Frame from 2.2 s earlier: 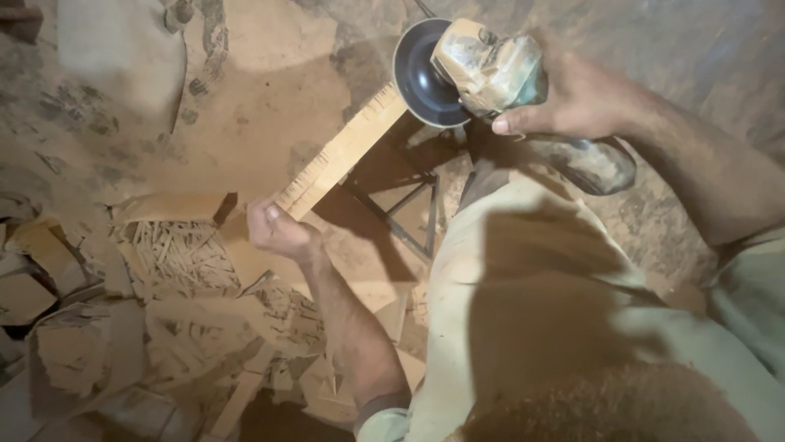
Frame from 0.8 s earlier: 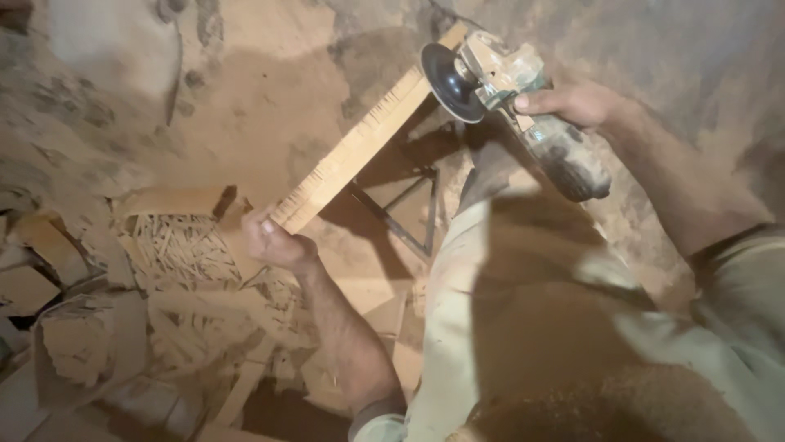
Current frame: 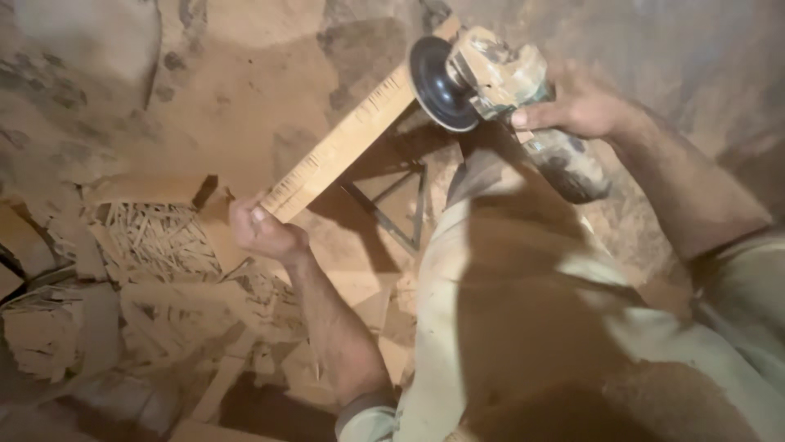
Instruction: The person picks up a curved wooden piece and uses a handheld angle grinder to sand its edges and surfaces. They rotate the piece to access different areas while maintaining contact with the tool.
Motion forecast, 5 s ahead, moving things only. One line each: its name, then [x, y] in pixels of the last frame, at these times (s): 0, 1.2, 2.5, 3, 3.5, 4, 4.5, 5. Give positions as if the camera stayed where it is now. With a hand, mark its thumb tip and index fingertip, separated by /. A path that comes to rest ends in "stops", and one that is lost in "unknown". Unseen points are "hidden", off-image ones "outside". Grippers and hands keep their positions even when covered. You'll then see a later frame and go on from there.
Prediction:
angle grinder with sanding disc: [513, 88] [524, 96] [529, 92] [521, 86] [536, 76] [525, 80] [507, 76] [533, 58]
right hand: [512, 117]/[500, 68] [519, 139]/[534, 64] [528, 141]/[536, 59] [519, 150]/[540, 33] [531, 120]/[560, 29] [525, 114]/[524, 50] [514, 140]/[534, 29] [529, 108]/[549, 6]

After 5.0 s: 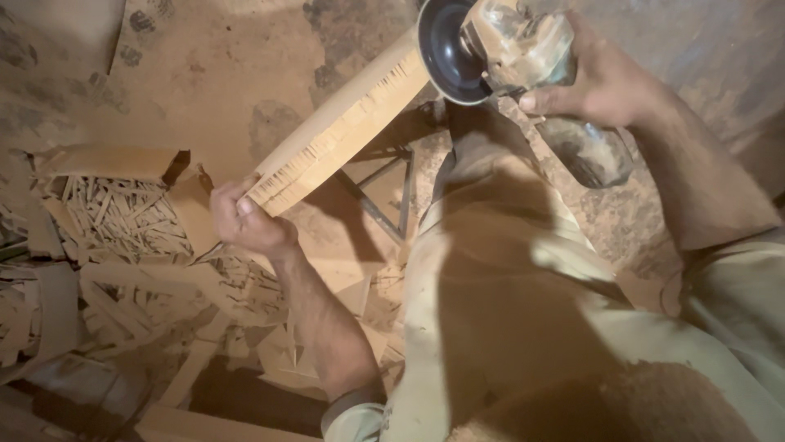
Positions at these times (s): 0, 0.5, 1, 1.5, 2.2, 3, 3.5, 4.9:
curved wooden board: [350, 125] [351, 114] [318, 139] [308, 144] [327, 132] [312, 135] [318, 134] [312, 108]
angle grinder with sanding disc: [530, 59] [536, 68] [519, 73] [475, 80] [542, 47] [468, 49] [527, 34] [451, 36]
left hand: [240, 195]/[256, 184] [249, 187]/[256, 175] [264, 168]/[266, 161] [267, 159]/[272, 153] [272, 165]/[273, 156] [277, 146]/[284, 143] [271, 153]/[280, 147] [268, 100]/[292, 105]
right hand: [523, 110]/[549, 7] [526, 94]/[527, 74] [514, 133]/[524, 29] [488, 159]/[480, 20] [537, 92]/[542, 11] [488, 127]/outside [520, 103]/outside [499, 118]/outside

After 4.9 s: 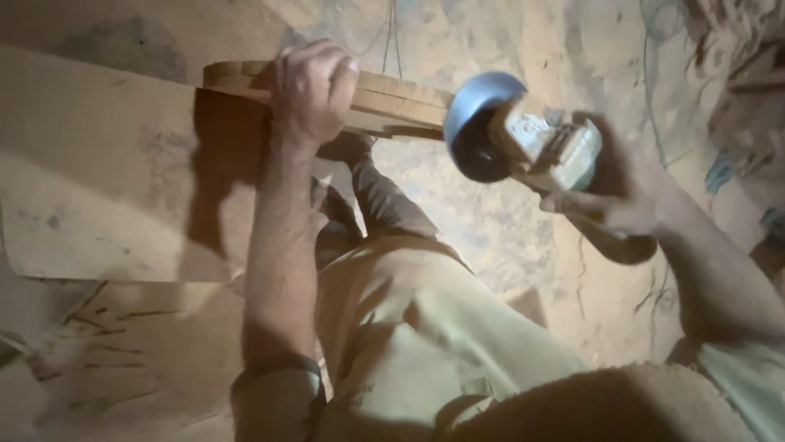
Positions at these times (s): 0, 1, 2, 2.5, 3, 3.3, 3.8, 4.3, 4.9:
angle grinder with sanding disc: [552, 153] [532, 157] [556, 163] [547, 133] [535, 121] [563, 148] [549, 172] [552, 172] [546, 169]
left hand: [348, 55]/[345, 78] [348, 66]/[347, 78] [334, 66]/[328, 83] [335, 68]/[331, 84] [333, 67]/[332, 82] [327, 63]/[327, 81] [331, 61]/[324, 81] [338, 55]/[335, 75] [339, 57]/[338, 76]
right hand: [548, 211]/[570, 122] [536, 218]/[545, 122] [543, 214]/[569, 133] [530, 191]/[556, 96] [521, 183]/[556, 85] [546, 194]/[568, 117] [540, 220]/[560, 145] [543, 225]/[560, 139] [536, 225]/[551, 129]

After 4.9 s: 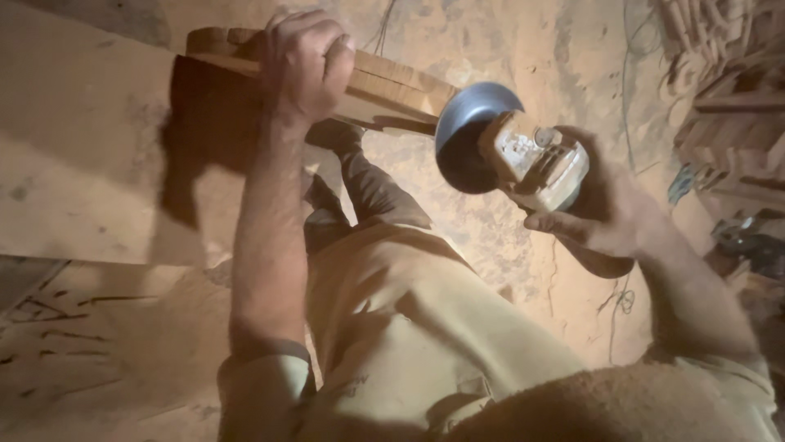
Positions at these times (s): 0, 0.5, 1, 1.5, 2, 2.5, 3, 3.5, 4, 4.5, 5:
curved wooden board: [358, 82] [356, 89] [356, 79] [347, 86] [348, 92] [333, 81] [333, 85] [341, 93] [337, 90] [330, 81] [337, 91]
angle grinder with sanding disc: [545, 169] [551, 196] [534, 131] [551, 173] [534, 196] [509, 140] [526, 146] [525, 170] [507, 177] [491, 123] [515, 155]
left hand: [342, 39]/[338, 59] [337, 36]/[335, 48] [339, 30]/[332, 55] [326, 46]/[317, 69] [307, 44]/[306, 62] [305, 40]/[302, 56] [307, 49]/[299, 65] [301, 51]/[308, 59] [286, 48]/[287, 64] [299, 42]/[296, 54] [288, 49]/[293, 60]
right hand: [531, 224]/[551, 130] [538, 235]/[557, 169] [532, 194]/[556, 97] [542, 224]/[560, 142] [523, 231]/[538, 177] [508, 200]/[529, 108] [522, 203]/[548, 107] [515, 218]/[537, 139] [494, 218]/[513, 156] [491, 190]/[527, 86] [507, 209]/[534, 122]

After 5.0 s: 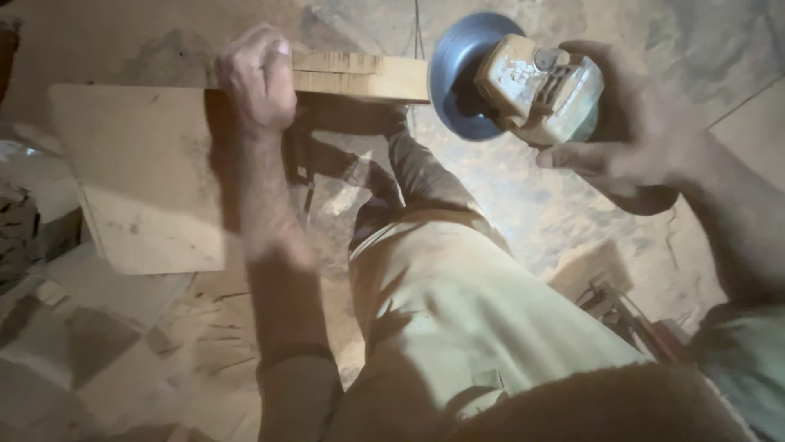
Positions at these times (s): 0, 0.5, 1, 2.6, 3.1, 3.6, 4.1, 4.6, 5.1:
curved wooden board: [337, 75] [342, 86] [344, 78] [344, 67] [348, 74] [357, 69] [340, 53] [346, 64] [355, 79]
angle grinder with sanding disc: [549, 96] [540, 118] [528, 132] [552, 92] [546, 122] [548, 123] [511, 53] [555, 73] [551, 110]
left hand: [277, 46]/[288, 55] [259, 55]/[274, 54] [247, 52]/[264, 51] [255, 42]/[254, 48] [254, 50]/[262, 56] [264, 41]/[270, 47] [295, 19]/[287, 11] [280, 29]/[288, 40] [249, 52]/[266, 48]
right hand: [549, 164]/[570, 47] [534, 176]/[548, 82] [519, 178]/[536, 108] [545, 154]/[556, 42] [537, 168]/[559, 97] [541, 159]/[550, 100] [516, 126]/[531, 3] [547, 139]/[565, 33] [541, 162]/[561, 78]

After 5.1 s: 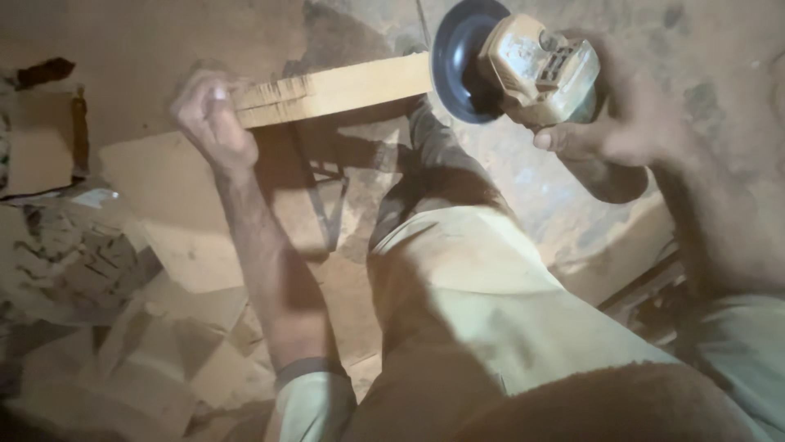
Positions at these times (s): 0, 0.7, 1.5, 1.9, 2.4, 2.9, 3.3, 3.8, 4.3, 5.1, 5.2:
curved wooden board: [334, 90] [342, 97] [341, 106] [345, 108] [351, 97] [350, 97] [354, 93] [355, 100] [363, 87] [355, 97] [344, 104]
angle grinder with sanding disc: [548, 80] [531, 113] [502, 106] [515, 108] [503, 117] [459, 156] [471, 156] [491, 166] [515, 138] [506, 151] [494, 154]
left hand: [222, 94]/[240, 82] [171, 104]/[201, 94] [203, 110]/[220, 102] [191, 118]/[206, 109] [170, 118]/[184, 109] [144, 118]/[171, 110] [170, 115]/[180, 111] [186, 126]/[202, 120] [215, 111]/[229, 109] [187, 132]/[211, 128] [176, 142]/[198, 141]
right hand: [542, 144]/[558, 38] [528, 140]/[530, 89] [496, 165]/[521, 75] [510, 153]/[537, 69] [505, 137]/[504, 94] [468, 175]/[447, 169] [488, 172]/[452, 176] [512, 191]/[474, 166] [539, 160]/[492, 133] [518, 166]/[493, 144] [508, 172]/[486, 152]

